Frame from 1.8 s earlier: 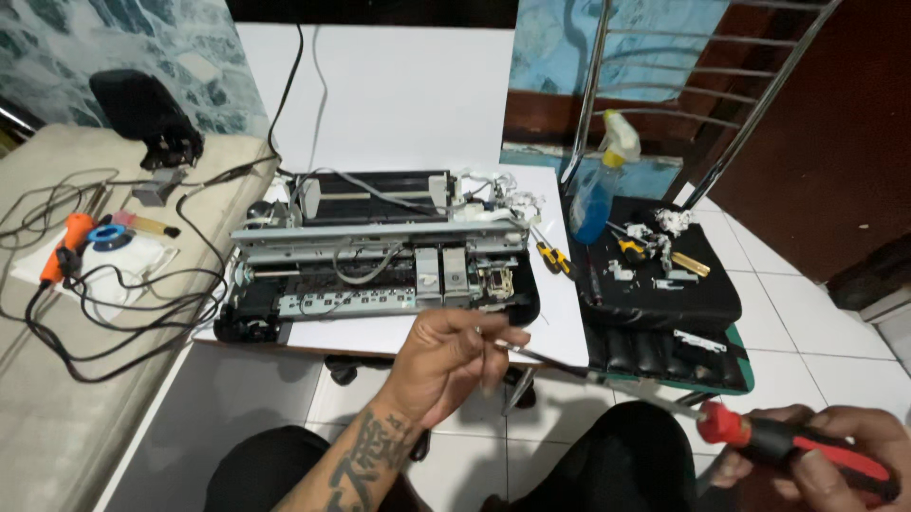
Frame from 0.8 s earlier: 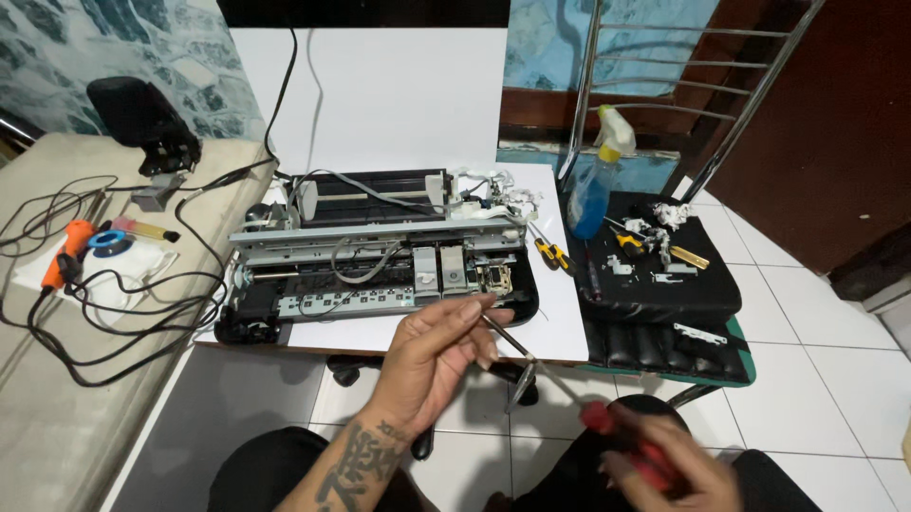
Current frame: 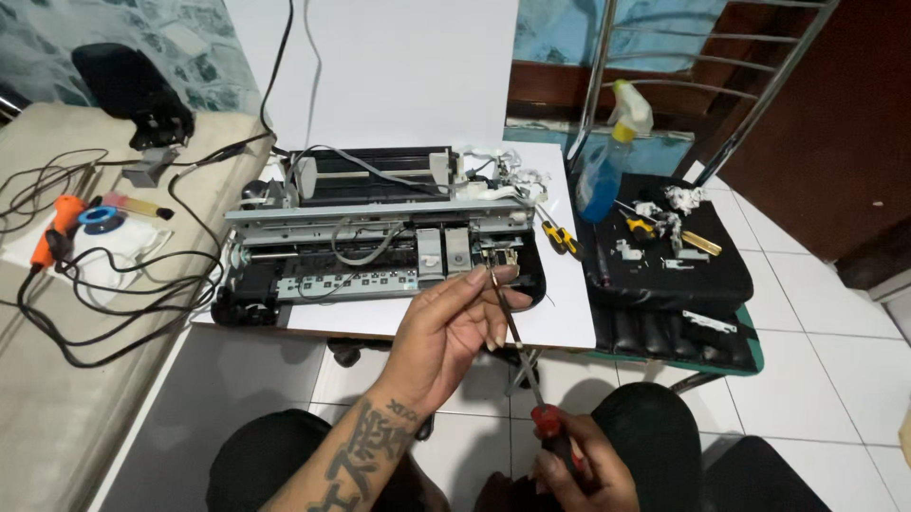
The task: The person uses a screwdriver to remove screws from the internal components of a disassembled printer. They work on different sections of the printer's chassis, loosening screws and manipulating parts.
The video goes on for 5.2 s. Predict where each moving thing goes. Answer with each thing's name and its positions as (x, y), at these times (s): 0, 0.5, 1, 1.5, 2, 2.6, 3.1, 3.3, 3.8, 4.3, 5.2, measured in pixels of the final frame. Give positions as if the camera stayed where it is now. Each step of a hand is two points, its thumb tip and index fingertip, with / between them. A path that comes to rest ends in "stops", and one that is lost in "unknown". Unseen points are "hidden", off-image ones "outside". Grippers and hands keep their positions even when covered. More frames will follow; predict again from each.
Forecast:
red and black screwdriver: (547, 421) (547, 418) (547, 404) (531, 340) (524, 326) (524, 320) (524, 321) (525, 321) (527, 319) (523, 316) (514, 312)
left hand: (479, 273)/(517, 273) (483, 270)/(514, 270) (509, 301)/(529, 304) (535, 325)/(534, 352) (528, 317)/(535, 327) (528, 314)/(534, 324) (527, 314)/(532, 326) (527, 313)/(532, 326) (529, 307)/(534, 321) (528, 311)/(535, 341) (529, 310)/(518, 320)
right hand: (544, 451)/(544, 414) (544, 450)/(542, 413) (550, 435)/(541, 404) (535, 363)/(516, 363) (531, 343)/(515, 337) (531, 341)/(512, 331) (530, 341)/(512, 337) (534, 338)/(514, 337) (546, 327)/(516, 330) (538, 340)/(510, 358) (536, 364)/(509, 366)

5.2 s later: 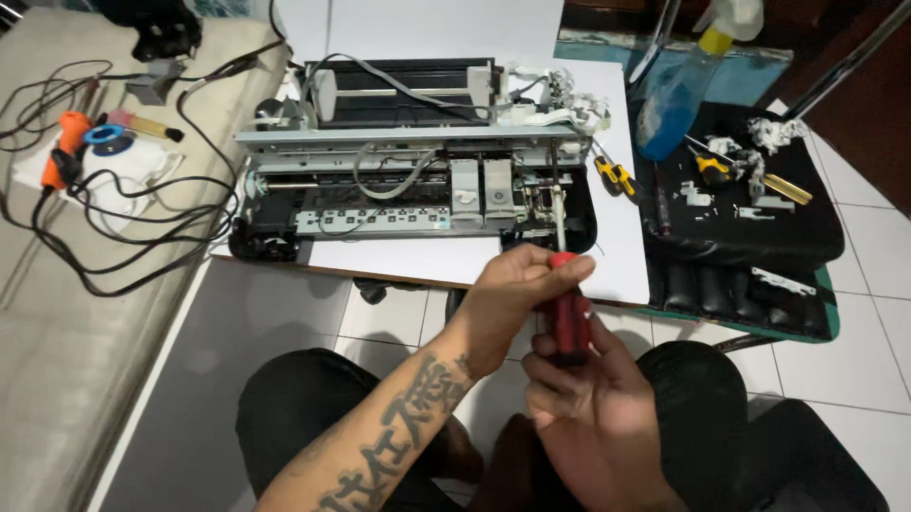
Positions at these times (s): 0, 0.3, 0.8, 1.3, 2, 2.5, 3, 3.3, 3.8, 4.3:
left hand: (585, 263)/(568, 273) (586, 272)/(581, 277) (577, 269)/(564, 277) (570, 262)/(558, 277) (576, 251)/(575, 283) (553, 249)/(549, 265) (503, 170)/(522, 146) (492, 176)/(527, 142) stops
right hand: (585, 325)/(554, 326) (611, 316)/(557, 316) (596, 310)/(554, 313) (581, 310)/(569, 300) (600, 298)/(582, 291) (591, 291)/(565, 298) (576, 276)/(572, 251) (580, 274)/(573, 237) (593, 270)/(575, 258) (562, 269)/(568, 236)

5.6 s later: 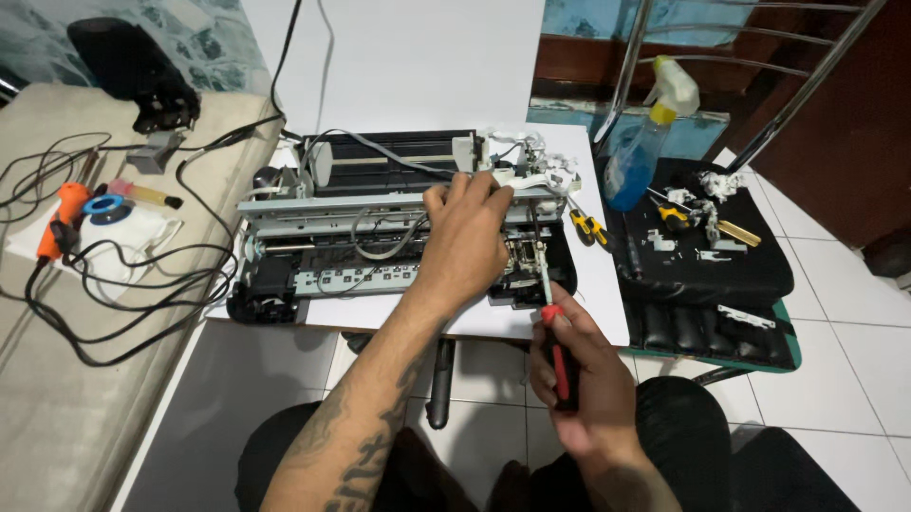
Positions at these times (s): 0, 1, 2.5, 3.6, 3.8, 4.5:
red and black screwdriver: (551, 314) (812, 259) (748, 218) stops
left hand: (483, 238)/(510, 203) (537, 246)/(516, 189) (478, 266)/(491, 242) (180, 255)/(172, 240) (189, 232)/(187, 215) (237, 309)/(225, 307)
right hand: (557, 321)/(546, 285) (795, 276)/(821, 246) (766, 214)/(763, 202) (637, 192)/(635, 188) (658, 253)/(664, 237) (585, 289)/(584, 277)

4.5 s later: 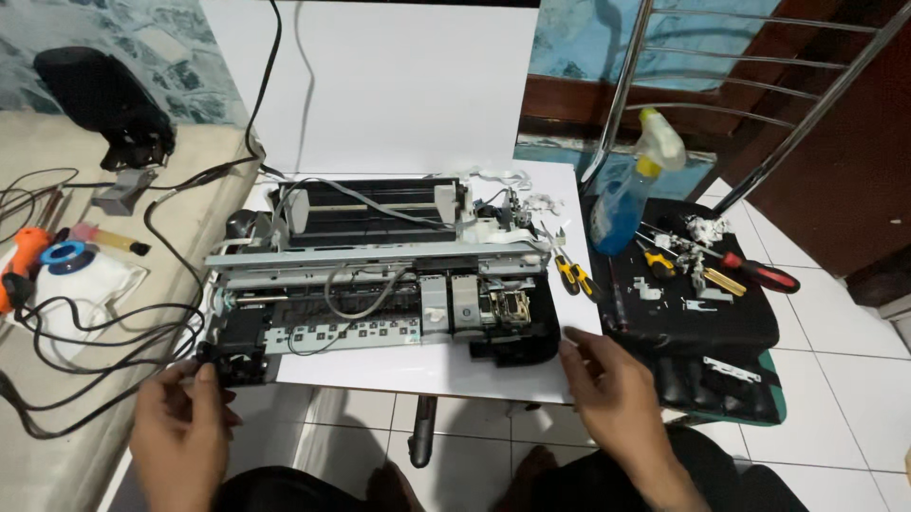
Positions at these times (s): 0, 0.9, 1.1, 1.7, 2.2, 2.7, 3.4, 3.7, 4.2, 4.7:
disassembled printer: (382, 277) (382, 277) (382, 277) (382, 284) (415, 287) (450, 262) (427, 271) (429, 274) (426, 281) (423, 281)
left hand: (203, 371)/(191, 367) (201, 371)/(190, 369) (201, 370)/(186, 369) (208, 371)/(208, 364) (242, 436)/(239, 429) (124, 384)/(125, 396) (240, 309)/(233, 314) (251, 303)/(233, 316) (245, 295)/(217, 305) (239, 293)/(231, 301)
right hand: (567, 349)/(566, 333) (568, 348)/(564, 343) (601, 343)/(599, 343) (676, 315)/(682, 322) (585, 318)/(592, 329) (585, 311)/(597, 309) (585, 313)/(599, 310) (579, 318)/(598, 311) (574, 325)/(590, 316) (571, 327)/(591, 313)

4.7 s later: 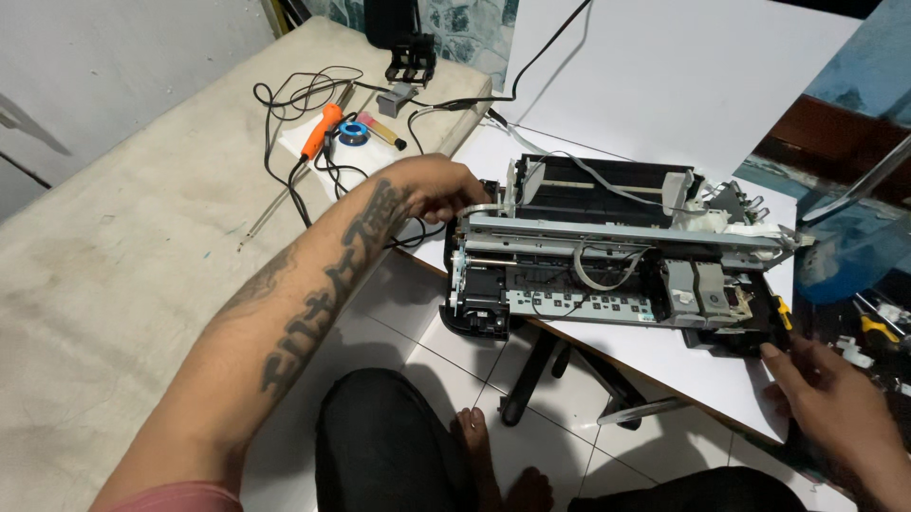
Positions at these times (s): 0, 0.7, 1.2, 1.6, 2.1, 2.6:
left hand: (486, 201)/(479, 205) (485, 204)/(479, 193) (470, 197)/(489, 204) (458, 208)/(482, 201) (463, 214)/(481, 203) (451, 199)/(480, 202)
right hand: (766, 348)/(786, 346) (764, 344)/(775, 344) (765, 343)/(777, 343) (768, 342)/(784, 337) (773, 342)/(781, 337) (790, 345)/(793, 341)

